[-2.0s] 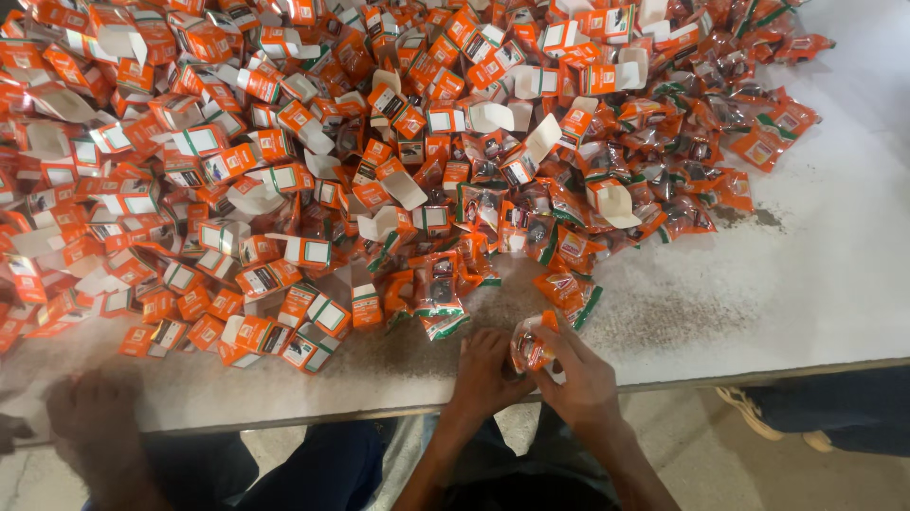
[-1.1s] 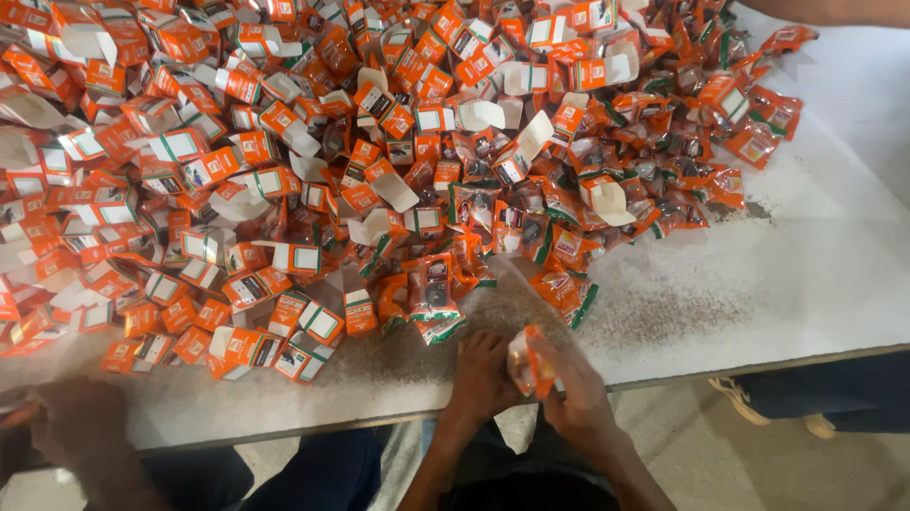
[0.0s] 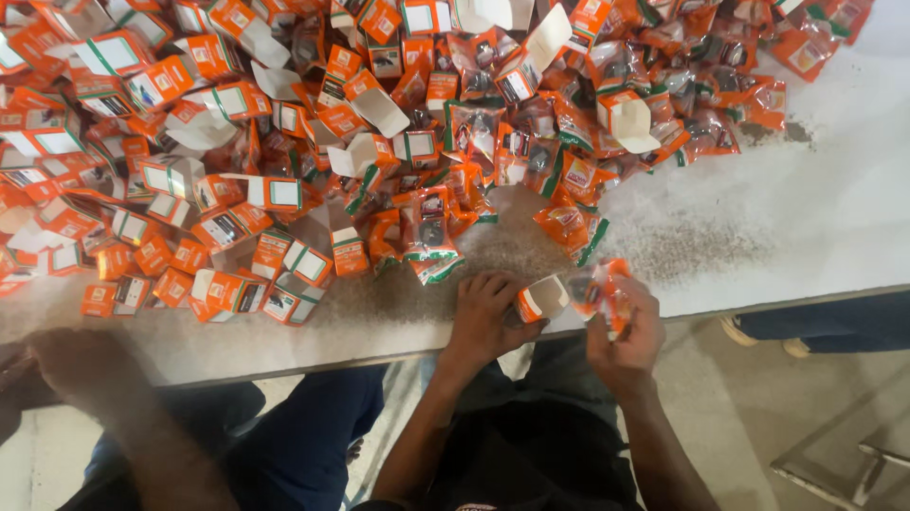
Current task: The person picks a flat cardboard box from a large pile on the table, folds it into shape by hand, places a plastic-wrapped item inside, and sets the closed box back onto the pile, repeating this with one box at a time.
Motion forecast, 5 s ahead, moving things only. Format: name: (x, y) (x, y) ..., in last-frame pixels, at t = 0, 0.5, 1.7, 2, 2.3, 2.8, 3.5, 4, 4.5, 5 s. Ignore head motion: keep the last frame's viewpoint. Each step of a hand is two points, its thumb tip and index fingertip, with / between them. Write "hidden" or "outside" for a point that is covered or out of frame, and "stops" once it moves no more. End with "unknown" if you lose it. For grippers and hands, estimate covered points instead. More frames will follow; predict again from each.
small orange cardboard box: (540, 299) (530, 311) (530, 290) (526, 285) (523, 284) (526, 299) (525, 296) (522, 305) (667, 210) (741, 171)
orange plastic-wrapped item: (606, 295) (533, 310) (533, 292) (529, 293) hidden hidden hidden hidden hidden hidden
small orange cardboard box: (626, 119) (626, 119) (626, 119) (626, 119) (626, 119) (626, 119) (626, 119) (626, 119) (626, 119) (641, 130)
orange plastic-wrapped item: (572, 230) (572, 230) (572, 230) (572, 230) (572, 230) (572, 230) (572, 230) (572, 230) (572, 230) (510, 309)
left hand: (542, 325)/(525, 287) (537, 335)/(530, 287) (527, 318)/(507, 280) (525, 317)/(504, 279) (521, 315)/(523, 283) (519, 318)/(524, 307) (525, 318)/(525, 296) (524, 327)/(514, 318) (516, 320)/(513, 276) (626, 150)/(639, 136)
right hand: (589, 309)/(613, 278) (538, 315)/(544, 298) (513, 350)/(522, 291) (520, 333)/(530, 278) (531, 320)/(535, 286) (536, 317)/(545, 317) (537, 312)/(535, 293) (536, 328)/(531, 309) (626, 273)/(651, 238) (521, 340)/(514, 306)

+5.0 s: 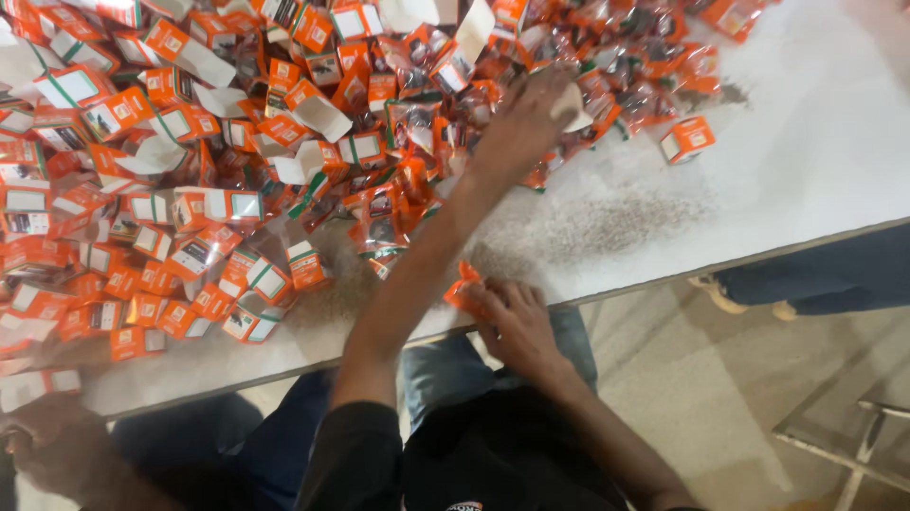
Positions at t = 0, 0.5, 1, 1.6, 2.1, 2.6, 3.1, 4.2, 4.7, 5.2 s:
small orange cardboard box: (569, 105) (443, 223) (469, 256) (471, 261) (472, 263) (473, 265) (478, 268) stops
orange plastic-wrapped item: (466, 291) (512, 275) (477, 252) (475, 258) (469, 277) (471, 269) hidden hidden hidden hidden
left hand: (561, 126)/(571, 111) (472, 235)/(460, 223) (489, 295)/(462, 242) (487, 300)/(461, 229) (485, 296)/(471, 241) (483, 293)/(461, 241) (476, 292)/(471, 266) (473, 293)/(469, 276) (471, 290)/(466, 280) (465, 301)/(472, 289)
right hand: (484, 320)/(471, 288) (517, 286)/(511, 266) (492, 268)/(493, 241) (475, 278)/(476, 244) (485, 281)/(479, 266) (467, 309)/(470, 265) (487, 290)/(488, 253) (484, 287)/(474, 264) (485, 284)/(479, 271) (485, 296)/(485, 286)

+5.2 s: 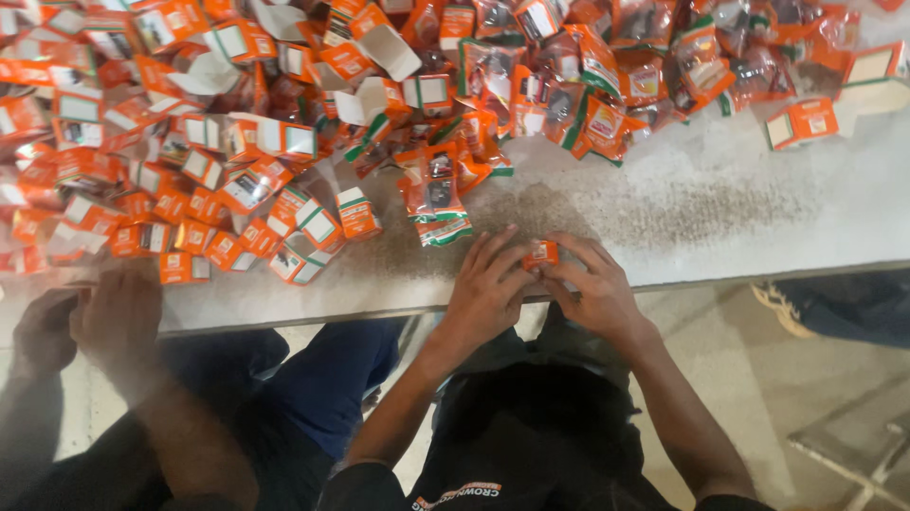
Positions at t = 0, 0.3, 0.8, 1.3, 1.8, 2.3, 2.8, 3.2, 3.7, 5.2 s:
small orange cardboard box: (540, 255) (657, 183) (738, 126) stops
small orange cardboard box: (382, 41) (382, 41) (382, 41) (375, 47) (429, 105) (429, 105) (429, 105) (429, 105) (430, 80) (560, 233)
orange plastic-wrapped item: (432, 180) (436, 185) (579, 228) (612, 222) (600, 226) (606, 228) (598, 229) (597, 223) (601, 216) (570, 233)
small orange cardboard box: (346, 61) (346, 61) (346, 61) (330, 51) (359, 80) (537, 372) hidden hidden hidden hidden
orange plastic-wrapped item: (441, 223) (440, 215) (438, 202) stops
left hand: (522, 283)/(533, 273) (461, 209)/(419, 166) (519, 261)/(521, 237) (370, 45)/outside (394, 77)/(313, 27) (473, 276)/(444, 245) (551, 342)/(549, 329) (548, 337)/(553, 328) (461, 104)/(441, 31) (566, 257)/(563, 212)
right hand: (545, 282)/(548, 272) (655, 231)/(670, 186) (581, 251)/(570, 214) (608, 231)/(613, 210) (597, 236)/(604, 210) (597, 235)/(609, 210) (591, 243)/(602, 218) (591, 233)/(598, 207) (591, 228)/(599, 202) (582, 262)/(577, 228)

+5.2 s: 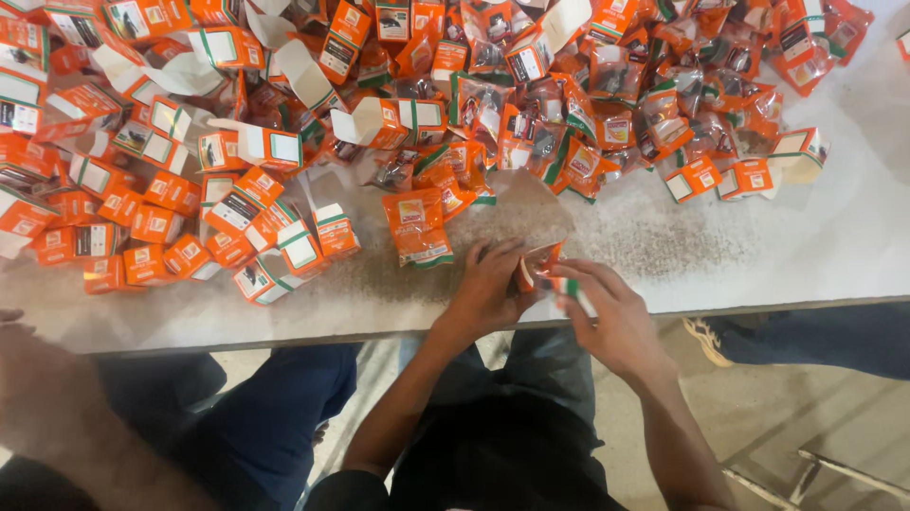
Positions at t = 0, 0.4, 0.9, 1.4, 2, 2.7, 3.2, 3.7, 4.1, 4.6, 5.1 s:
small orange cardboard box: (533, 270) (535, 273) (529, 271) (525, 272) (528, 273) (524, 271) (522, 273) (521, 270) (595, 222) (652, 198) (652, 198)
orange plastic-wrapped item: (549, 271) (546, 268) (535, 265) (524, 272) hidden hidden hidden hidden hidden hidden hidden
small orange cardboard box: (371, 124) (371, 124) (371, 124) (371, 124) (371, 124) (371, 124) (371, 124) (371, 124) (371, 124) (381, 126) (405, 118)
orange plastic-wrapped item: (418, 227) (418, 227) (418, 227) (418, 227) (418, 227) (418, 227) (418, 227) (418, 227) (416, 224) (511, 271) (519, 265)
left hand: (539, 294)/(538, 249) (539, 298)/(529, 257) (536, 297)/(526, 245) (533, 297)/(516, 243) (523, 293)/(521, 264) (515, 292)/(526, 276) (518, 300)/(524, 275) (515, 296)/(516, 286) (446, 258)/(421, 212) (397, 162)/(354, 145) (404, 150)/(400, 139)
right hand: (561, 300)/(558, 267) (550, 284)/(554, 264) (534, 292)/(550, 255) (533, 282)/(537, 268) (532, 301)/(535, 280) (539, 298)/(536, 279) (545, 292)/(537, 271) (541, 299)/(533, 277) (577, 264)/(592, 236) (515, 286)/(537, 243) (520, 284)/(535, 253)

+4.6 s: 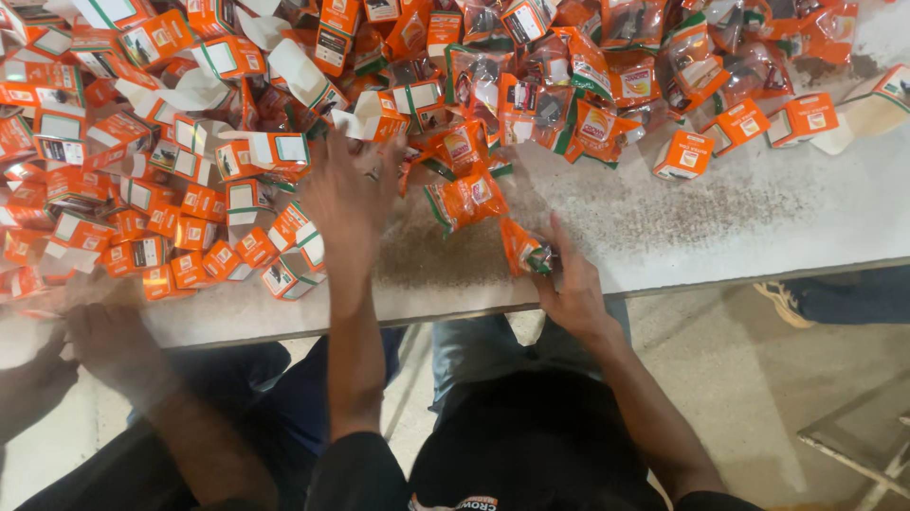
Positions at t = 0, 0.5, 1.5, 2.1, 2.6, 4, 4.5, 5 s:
small orange cardboard box: (375, 116) (399, 103) (511, 253) (521, 248) (532, 253) (527, 241) (525, 251) (525, 244)
left hand: (397, 151)/(353, 139) (403, 137)/(397, 126) (537, 290)/(505, 215) (538, 289)/(522, 210) (540, 288)/(528, 218) (519, 267)/(524, 234) (519, 271)/(506, 259) (525, 265)/(519, 250)
right hand: (533, 265)/(552, 219) (538, 263)/(550, 229) (535, 284)/(558, 250) (534, 281)/(532, 246) (528, 269)/(545, 244) (534, 269)/(533, 247) (545, 268)/(547, 263) (537, 258)/(535, 243)

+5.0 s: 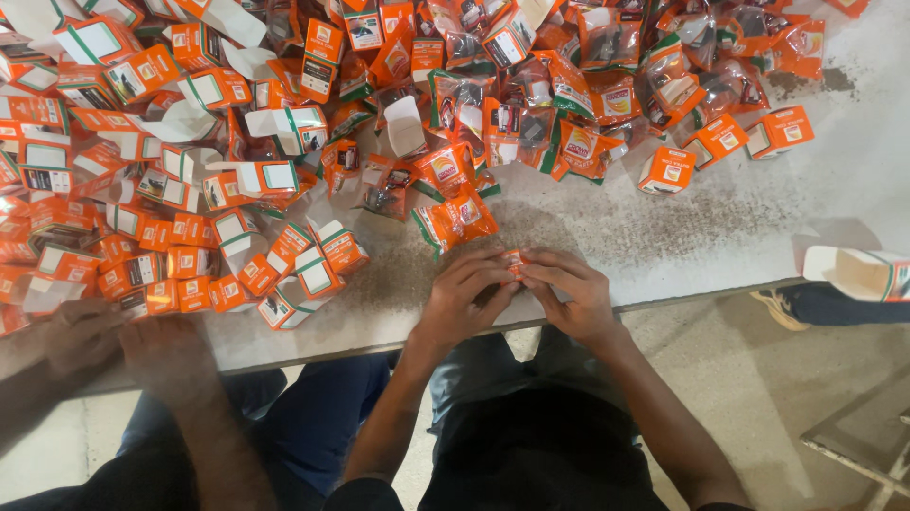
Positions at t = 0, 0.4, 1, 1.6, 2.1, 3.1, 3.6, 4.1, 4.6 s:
small orange cardboard box: (515, 264) (522, 263) (804, 167) (835, 163) stops
small orange cardboard box: (404, 128) (404, 128) (404, 128) (399, 119) (546, 272) (544, 282) stops
orange plastic-wrapped item: (455, 221) (455, 221) (481, 239) (563, 311) (588, 289) (547, 294) (548, 299) (546, 295) (551, 284)
left hand: (516, 286)/(509, 272) (520, 293)/(515, 282) (494, 262)/(478, 244) (423, 140)/(414, 129) (560, 312)/(549, 240) (556, 324)/(551, 263) (550, 321)/(550, 268) (551, 319)/(533, 274) (553, 312)/(538, 276)
right hand: (527, 278)/(524, 264) (527, 302)/(528, 281) (579, 285)/(597, 232) (529, 306)/(551, 308) (594, 307)/(585, 275) (546, 308)/(550, 281) (528, 344)/(544, 289) (541, 330)/(549, 286) (542, 324)/(566, 273)

